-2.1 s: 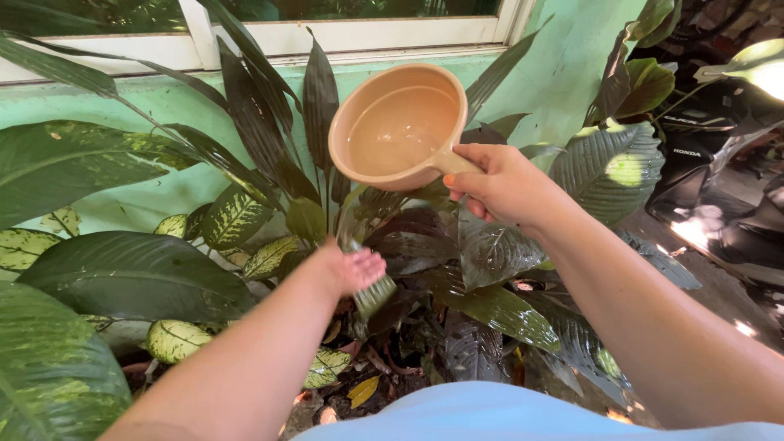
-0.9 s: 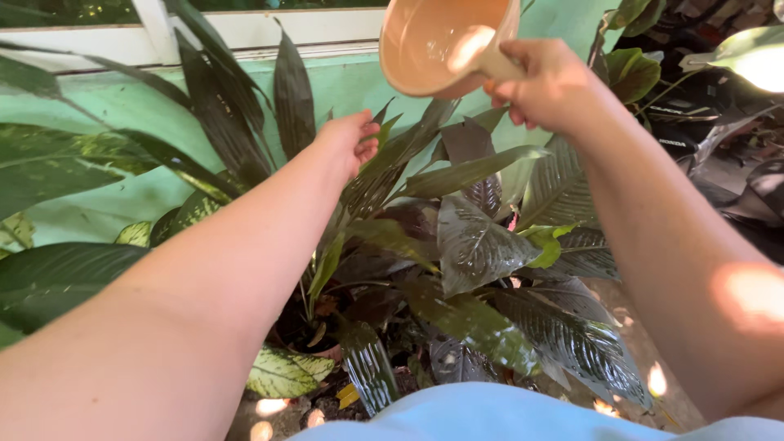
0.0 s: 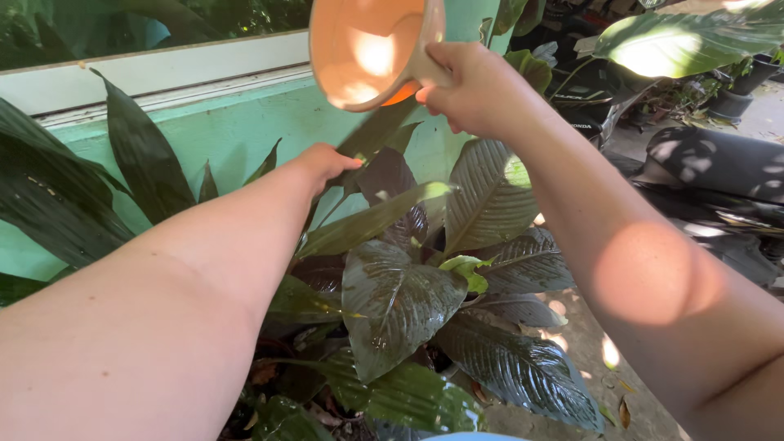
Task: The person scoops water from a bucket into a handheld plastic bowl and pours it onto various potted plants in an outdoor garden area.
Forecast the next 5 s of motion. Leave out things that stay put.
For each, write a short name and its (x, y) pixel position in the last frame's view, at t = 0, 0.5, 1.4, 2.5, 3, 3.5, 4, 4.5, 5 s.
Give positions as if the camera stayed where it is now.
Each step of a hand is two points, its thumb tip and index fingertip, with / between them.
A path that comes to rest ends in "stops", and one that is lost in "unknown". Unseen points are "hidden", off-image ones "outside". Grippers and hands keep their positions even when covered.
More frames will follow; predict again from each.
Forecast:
peach plastic water dipper: (372, 47) (410, 45) (420, 41) (266, 34) (91, 145) outside (31, 184) (8, 227) outside
left hand: (362, 161)/(350, 161) (390, 145)/(374, 134) (377, 138)/(361, 134) (237, 142)/(243, 135) outside (73, 229)/(78, 220) (8, 266)/(15, 264) (136, 395)/(147, 404) (84, 272)/(102, 268)
right hand: (421, 98)/(429, 85) (466, 89)/(461, 73) (489, 68)/(480, 56) (352, 81)/(345, 71) (213, 229)/(208, 165) (53, 259)/(51, 172) (142, 235)/(153, 196) (131, 305)/(141, 250) (111, 290)/(116, 229)

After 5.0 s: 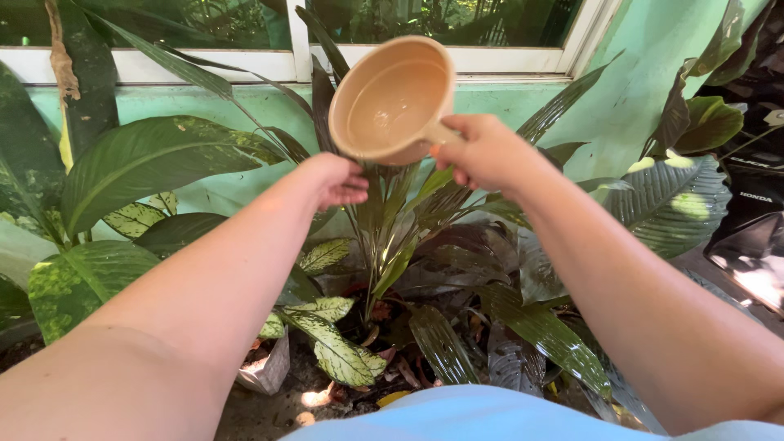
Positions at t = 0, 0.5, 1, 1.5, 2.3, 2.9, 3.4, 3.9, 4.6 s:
peach plastic water dipper: (393, 100) (449, 81) (380, 74) (399, 82) (401, 65) (396, 62) (306, 118) (227, 187) (276, 158)
left hand: (357, 168)/(358, 172) (319, 171)/(320, 149) (328, 148)/(333, 149) (311, 136)/(317, 130) (356, 169)/(365, 152) (335, 106)/(337, 100) (225, 235)/(224, 242) (254, 285)/(258, 291) (264, 255)/(270, 258)
right hand: (439, 157)/(435, 130) (489, 124)/(477, 114) (426, 131)/(419, 104) (442, 112)/(431, 108) (441, 119)/(435, 92) (440, 97)/(429, 88) (366, 172)/(356, 142) (310, 241)/(292, 192) (343, 212)/(329, 175)

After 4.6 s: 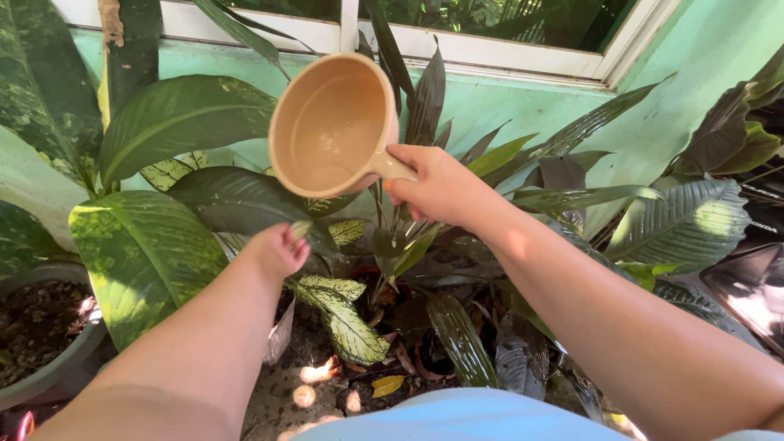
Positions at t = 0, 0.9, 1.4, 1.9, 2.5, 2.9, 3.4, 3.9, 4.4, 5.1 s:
peach plastic water dipper: (334, 126) (429, 63) (468, 40) (519, 68) (526, 54) (514, 43) (495, 32) (518, 65) (656, 149) (749, 270)
left hand: (285, 226)/(291, 229) (346, 127)/(356, 129) (409, 116)/(417, 116) (422, 114)/(425, 108) (439, 102)/(438, 102) (420, 95)/(427, 97) (432, 79)/(423, 75) (454, 147)/(446, 119) (533, 146)/(514, 139) (639, 213)/(610, 175)
right hand: (395, 188)/(380, 150) (472, 125)/(464, 101) (512, 112)/(514, 74) (557, 107)/(544, 98) (555, 119)/(550, 88) (551, 97)/(557, 42) (543, 91)/(549, 32) (554, 138)/(559, 86) (691, 214)/(678, 196) (773, 345)/(761, 336)

